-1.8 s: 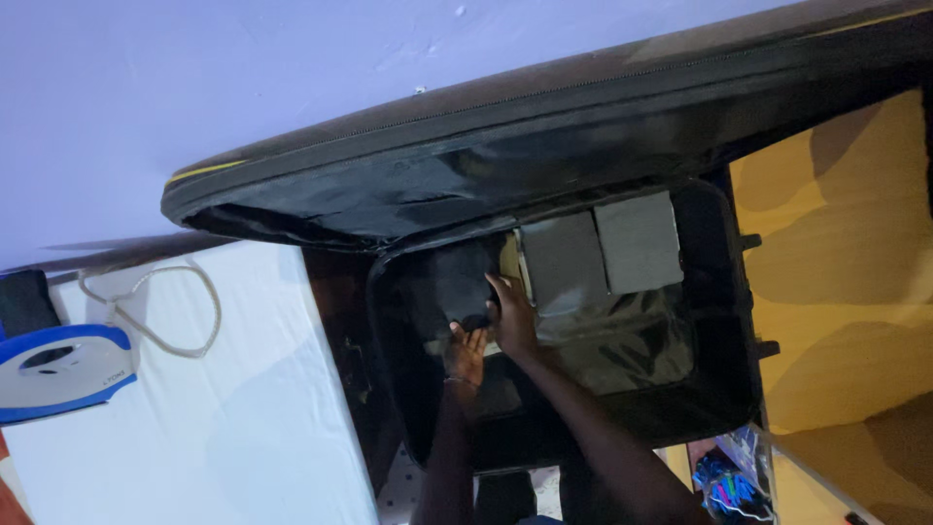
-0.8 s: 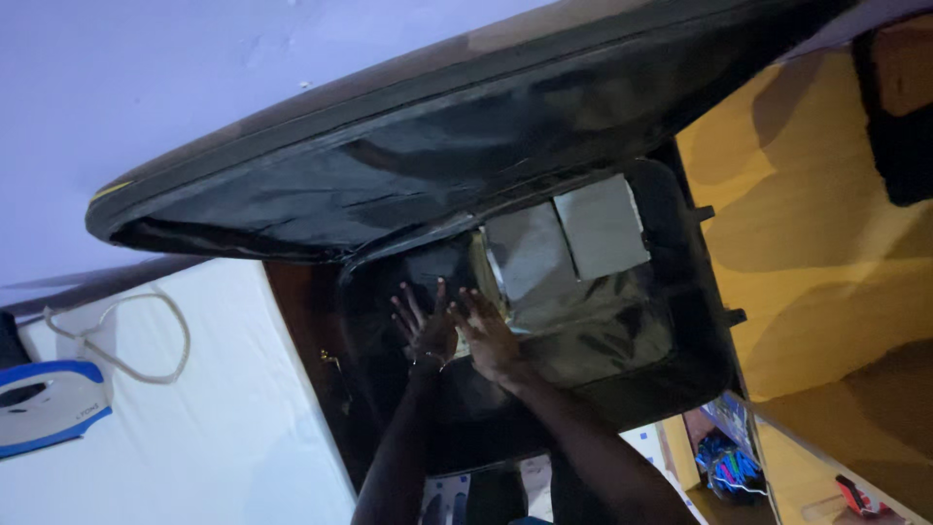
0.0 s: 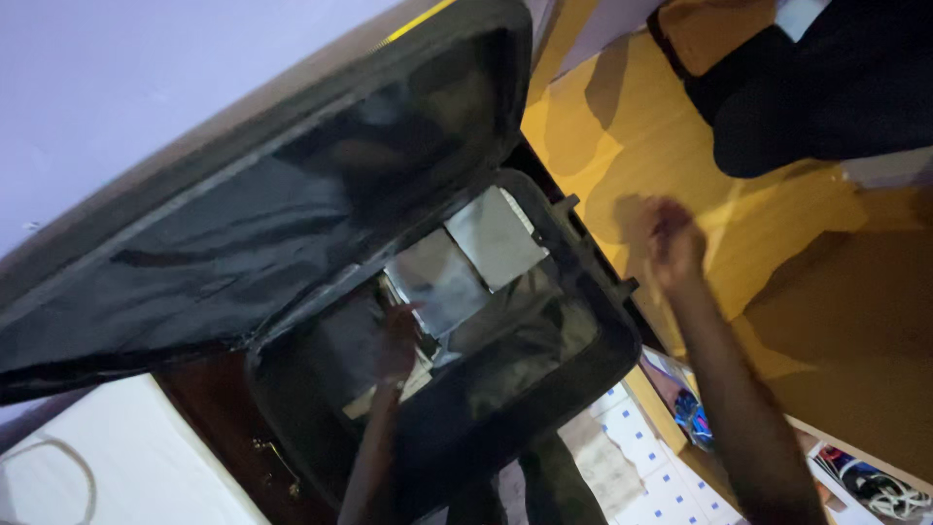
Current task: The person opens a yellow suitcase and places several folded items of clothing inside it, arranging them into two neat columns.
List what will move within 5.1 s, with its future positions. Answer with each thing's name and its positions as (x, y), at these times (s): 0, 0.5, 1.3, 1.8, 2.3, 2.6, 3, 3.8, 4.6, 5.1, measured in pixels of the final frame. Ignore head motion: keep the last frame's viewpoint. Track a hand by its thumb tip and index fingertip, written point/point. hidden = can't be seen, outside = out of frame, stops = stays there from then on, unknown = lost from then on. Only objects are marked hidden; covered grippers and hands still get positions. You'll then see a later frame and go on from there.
folded black garment: (732, 79) (757, 85) (690, 203) (695, 206) (695, 206) (695, 206) (695, 206) (743, 204) (506, 384) (420, 405)
folded orange garment: (713, 26) (713, 26) (713, 26) (713, 26) (715, 1) (662, 81) (639, 147) stops
small folded black garment: (666, 44) (666, 44) (666, 44) (666, 44) (662, 29) (628, 63) (602, 130) (608, 138) stops
left hand: (405, 314)/(413, 306) (519, 243)/(534, 237) (532, 267)/(541, 255) (523, 268)/(528, 247) (511, 246)/(512, 230) (501, 248)/(512, 234) (510, 265)/(522, 260) (562, 260)/(581, 262) (493, 387)/(496, 366) (374, 428)/(382, 408)
right hand: (681, 209)/(663, 204) (762, 123)/(751, 120) (698, 243)/(690, 241) (717, 102)/(707, 104) (706, 17)/(694, 24) (669, 104)/(658, 112) (653, 191)/(654, 202) (736, 236)/(735, 231) (543, 412)/(544, 372) (450, 422)/(447, 384)

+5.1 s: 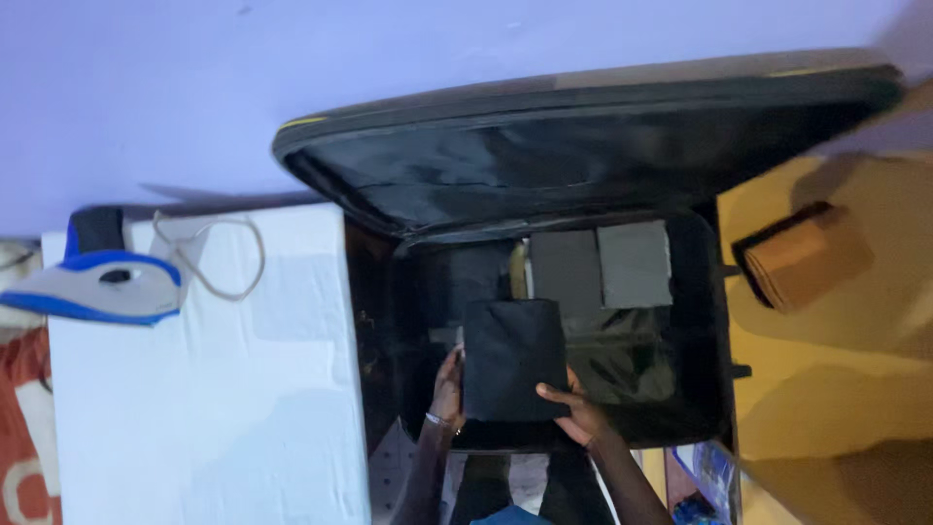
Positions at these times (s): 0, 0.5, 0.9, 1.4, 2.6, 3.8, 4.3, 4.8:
folded black garment: (513, 360) (486, 368) (465, 312) (470, 293) (472, 279) stops
folded orange garment: (809, 258) (809, 258) (809, 258) (809, 258) (809, 258) (818, 273) (823, 323) (710, 407)
left hand: (457, 355)/(465, 344) (430, 351)/(444, 346) (436, 323)/(450, 313) (439, 318)/(460, 309) (519, 299)/(501, 269) (561, 357)/(543, 335) (599, 365)/(617, 358) (618, 394)/(630, 379)
right hand: (539, 388)/(538, 357) (515, 391)/(524, 352) (493, 315)/(509, 286) (490, 292)/(504, 275) (827, 302)/(824, 298) (827, 292)/(826, 299) (844, 358)/(842, 336) (742, 450)/(746, 414)

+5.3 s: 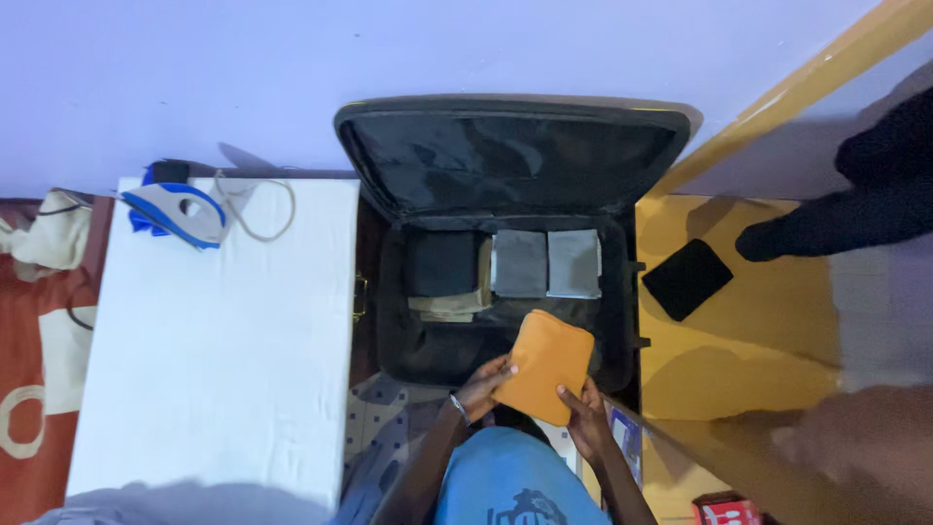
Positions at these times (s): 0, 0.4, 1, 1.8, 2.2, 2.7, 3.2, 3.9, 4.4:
folded orange garment: (545, 366) (478, 402) (460, 423) (470, 431) (469, 427) (503, 429) (572, 320) (566, 265) (568, 270)
left hand: (512, 367)/(524, 358) (445, 401)/(465, 394) (418, 400)/(433, 400) (443, 424)/(444, 414) (425, 421)/(444, 418) (484, 443)/(491, 419) (556, 346)/(557, 337) (558, 294)/(558, 294) (561, 301)/(559, 295)
right hand: (563, 388)/(566, 368) (489, 434)/(489, 402) (465, 466)/(464, 427) (471, 478)/(464, 433) (463, 472)/(464, 429) (504, 416)/(499, 401) (575, 298)/(575, 295) (573, 244)/(584, 226) (552, 255)/(560, 231)

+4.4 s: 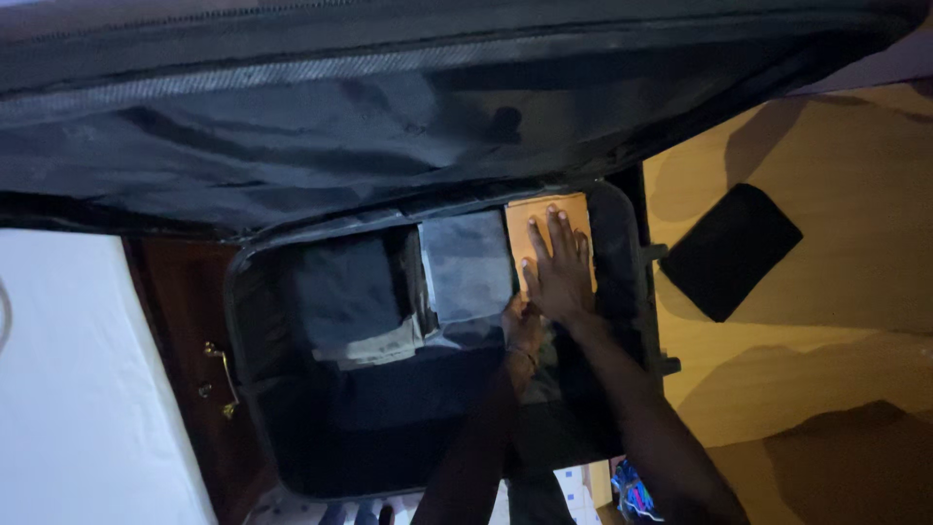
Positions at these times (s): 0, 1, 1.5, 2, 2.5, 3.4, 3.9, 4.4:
small folded black garment: (732, 252) (732, 252) (730, 250) (725, 239) (727, 235) (578, 389) (502, 460) (401, 478)
left hand: (541, 298)/(537, 288) (507, 344)/(528, 336) (471, 334)/(490, 317) (463, 347)/(480, 332) (473, 350)/(489, 333) (507, 420)/(528, 384) (469, 510)/(476, 458) (354, 503)/(372, 468)
right hand: (523, 260)/(534, 218) (521, 263)/(534, 219) (743, 287)/(751, 289) (723, 260)/(722, 264) (721, 257)/(732, 260) (587, 447)/(596, 410) (487, 517)/(500, 463) outside/(418, 474)

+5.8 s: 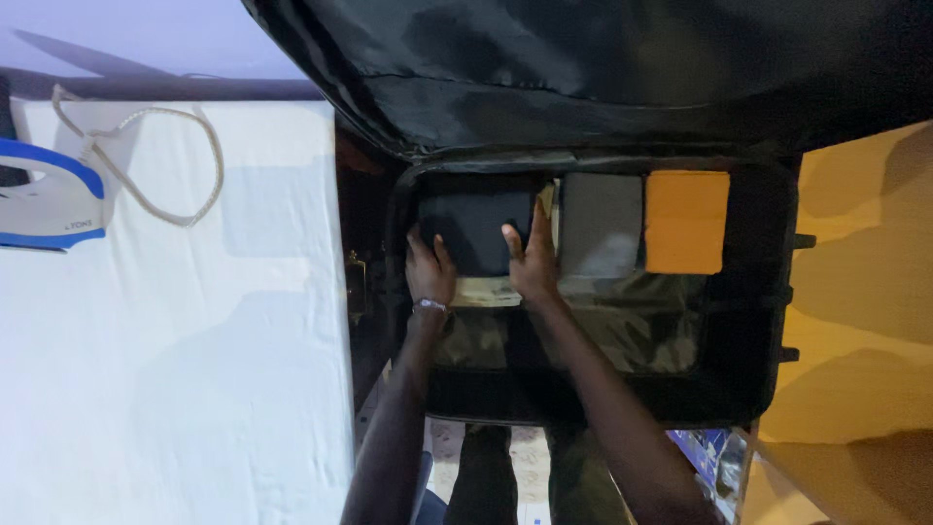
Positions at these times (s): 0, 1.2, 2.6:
small folded black garment: (474, 227) (532, 292) (481, 223)
left hand: (441, 235)/(415, 224) (491, 300)/(472, 255) (487, 253)/(488, 213)
right hand: (505, 228)/(541, 197) (567, 292)/(592, 259) (488, 248)/(500, 206)

